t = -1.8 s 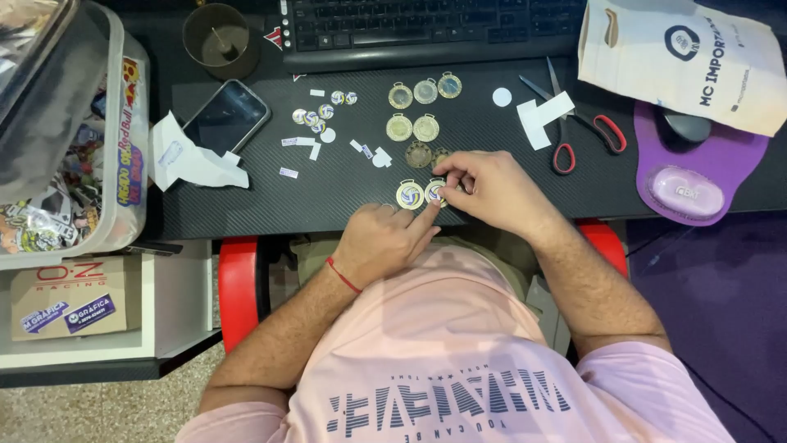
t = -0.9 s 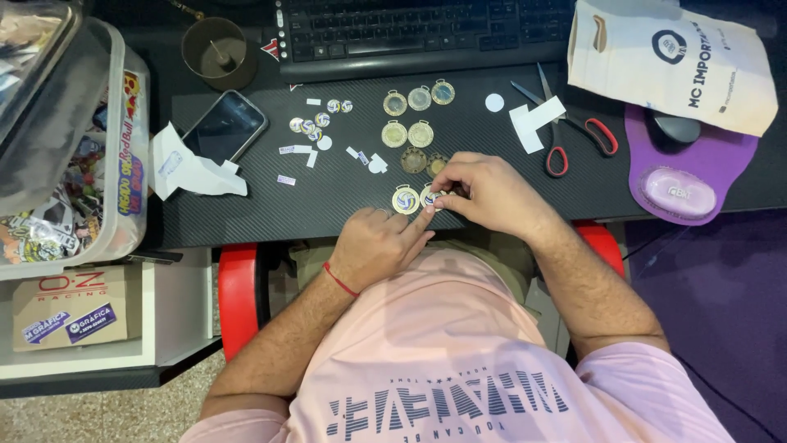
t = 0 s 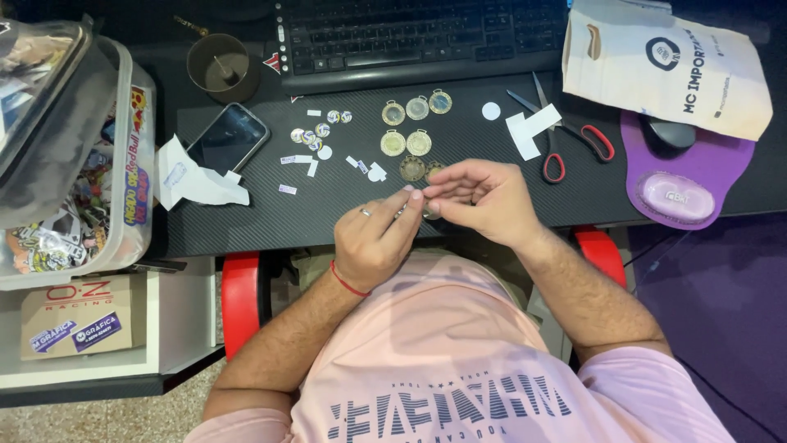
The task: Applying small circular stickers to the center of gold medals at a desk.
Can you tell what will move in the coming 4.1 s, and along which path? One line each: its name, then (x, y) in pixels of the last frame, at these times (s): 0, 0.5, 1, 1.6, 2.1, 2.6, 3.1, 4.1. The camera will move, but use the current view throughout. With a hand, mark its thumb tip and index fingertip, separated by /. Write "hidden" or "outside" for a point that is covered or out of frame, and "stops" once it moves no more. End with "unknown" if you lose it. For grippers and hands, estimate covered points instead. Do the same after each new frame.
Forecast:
red and black scissors: (556, 128) (556, 128) (556, 128) (556, 128) (556, 128) hidden hidden (583, 141)
round volleyball sticker: (427, 198) (424, 194) (423, 194) (423, 200) (425, 205) (422, 194) (424, 194) (428, 179)
left hand: (420, 205)/(424, 197) (413, 202)/(421, 192) (414, 203)/(420, 189) (413, 202)/(416, 202) (419, 212)/(426, 211) (416, 200)/(418, 195) (419, 200)/(420, 196) (423, 184)/(423, 184)
right hand: (430, 210)/(428, 180) (429, 204)/(429, 171) (429, 205)/(430, 172) (434, 207)/(433, 179) (432, 205)/(430, 189) (429, 192)/(438, 176) (429, 196)/(435, 179) (604, 176)/(616, 159)

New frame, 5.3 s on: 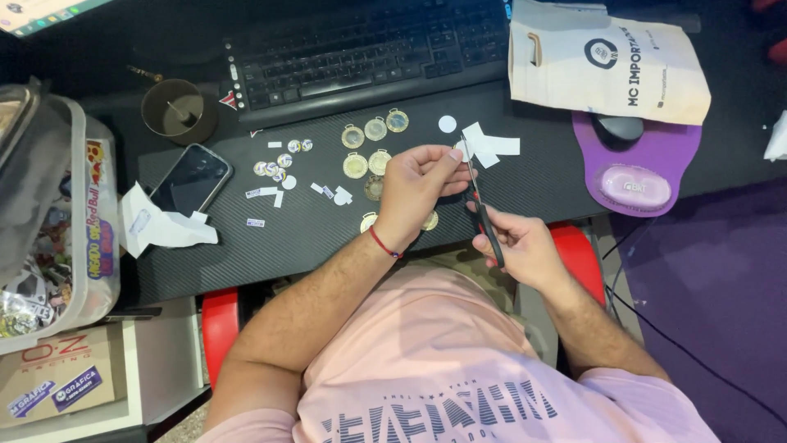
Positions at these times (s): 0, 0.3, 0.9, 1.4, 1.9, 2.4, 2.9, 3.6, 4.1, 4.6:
red and black scissors: (480, 203) (513, 198) (524, 153) stops
gold medal: (399, 224) (399, 224) (399, 224) (399, 224) (401, 218) (394, 204) (387, 189) (384, 188) stops
round volleyball sticker: (462, 150) (459, 153) (416, 191) (430, 262) (436, 218) (425, 209) (390, 183) (385, 190) stops
left hand: (458, 152)/(461, 156) (457, 154)/(460, 157) (409, 195)/(416, 196) (412, 254)/(427, 260) (404, 229)/(393, 206) (403, 211)/(392, 187) (374, 191)/(376, 177) (373, 191)/(372, 175) stops
right hand: (473, 239)/(476, 205) (493, 214)/(502, 181) (542, 176)/(536, 159) (438, 264)/(421, 242) (438, 215)/(436, 207) (428, 208)/(431, 200) (400, 191)/(397, 172) (394, 197)/(390, 162) (390, 189)/(393, 181) (394, 187)/(395, 171)

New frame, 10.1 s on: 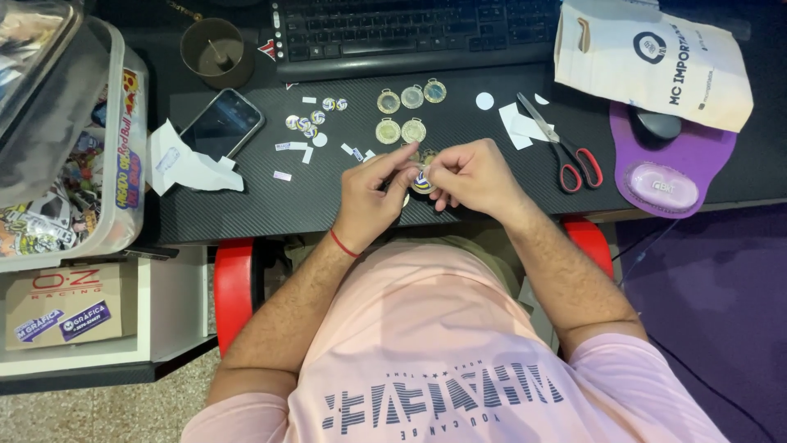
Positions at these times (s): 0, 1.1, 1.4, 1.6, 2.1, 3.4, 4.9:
gold medal: (422, 180) (410, 158) (412, 158) (416, 164) (418, 166) (423, 158) (461, 144)
round volleyball sticker: (422, 180) (418, 163) (421, 164) (422, 166) (424, 168) (430, 158) (462, 143)
left hand: (414, 168)/(417, 143) (417, 161)/(396, 141) (411, 159)/(405, 139) (408, 163)/(416, 148) (408, 166)/(417, 150) (419, 167)/(412, 167) (453, 132)/(457, 131)
right hand: (430, 174)/(423, 183) (422, 164)/(418, 156) (423, 166)/(419, 160) (426, 164)/(421, 155) (428, 170)/(426, 161) (433, 161)/(432, 152) (467, 145)/(465, 125)

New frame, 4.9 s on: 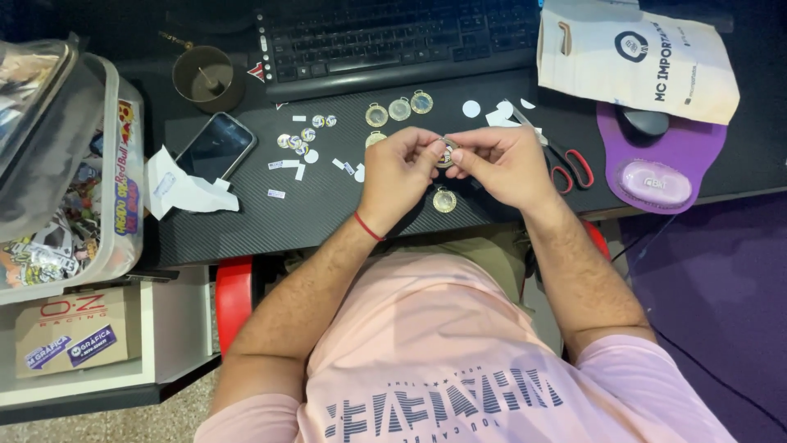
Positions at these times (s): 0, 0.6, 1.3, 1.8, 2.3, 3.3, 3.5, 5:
gold medal: (445, 154) (423, 165) (407, 206) (420, 214) (413, 212) (421, 205) (416, 200) (411, 205)
round volleyball sticker: (446, 153) (423, 165) (409, 205) (421, 215) (414, 213) hidden hidden hidden
left hand: (437, 143)/(441, 142) (414, 173)/(415, 172) (402, 210)/(402, 210) (409, 268)/(404, 265) (391, 236)/(388, 222) (373, 220)/(376, 194) (380, 218)/(382, 207) (328, 249)/(310, 225)
right hand: (452, 155)/(449, 135) (425, 177)/(426, 147) (411, 227)/(409, 190) (424, 230)/(419, 199) (419, 229)/(413, 200) (432, 206)/(422, 191) (427, 212)/(422, 197) (427, 216)/(424, 213)

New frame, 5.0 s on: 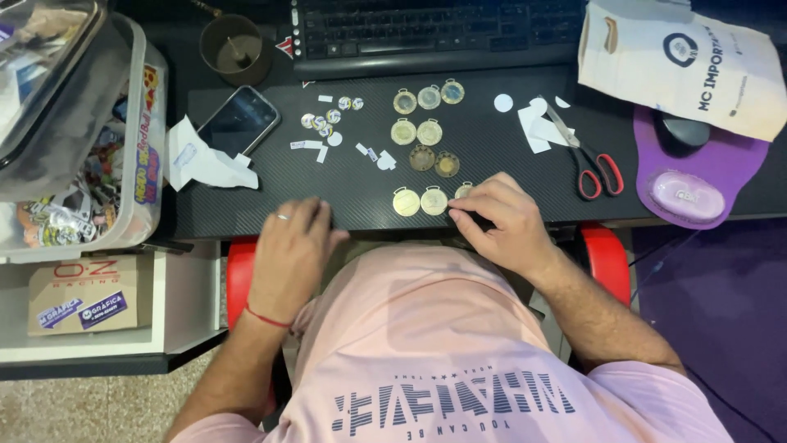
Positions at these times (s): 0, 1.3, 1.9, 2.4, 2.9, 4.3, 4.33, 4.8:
left hand: (344, 233)/(329, 206) (437, 203)/(443, 202) (440, 208)/(445, 205) (441, 220)/(445, 214) (437, 225)/(444, 215) (430, 210)/(428, 204) (431, 211)/(429, 204) (421, 207)/(420, 188)
right hand: (452, 208)/(449, 205) (443, 212)/(442, 203) (441, 217)/(442, 206) (444, 216)/(442, 206) (442, 221)/(444, 209) (539, 133)/(538, 126) (529, 139)/(528, 133) (458, 200)/(459, 198)

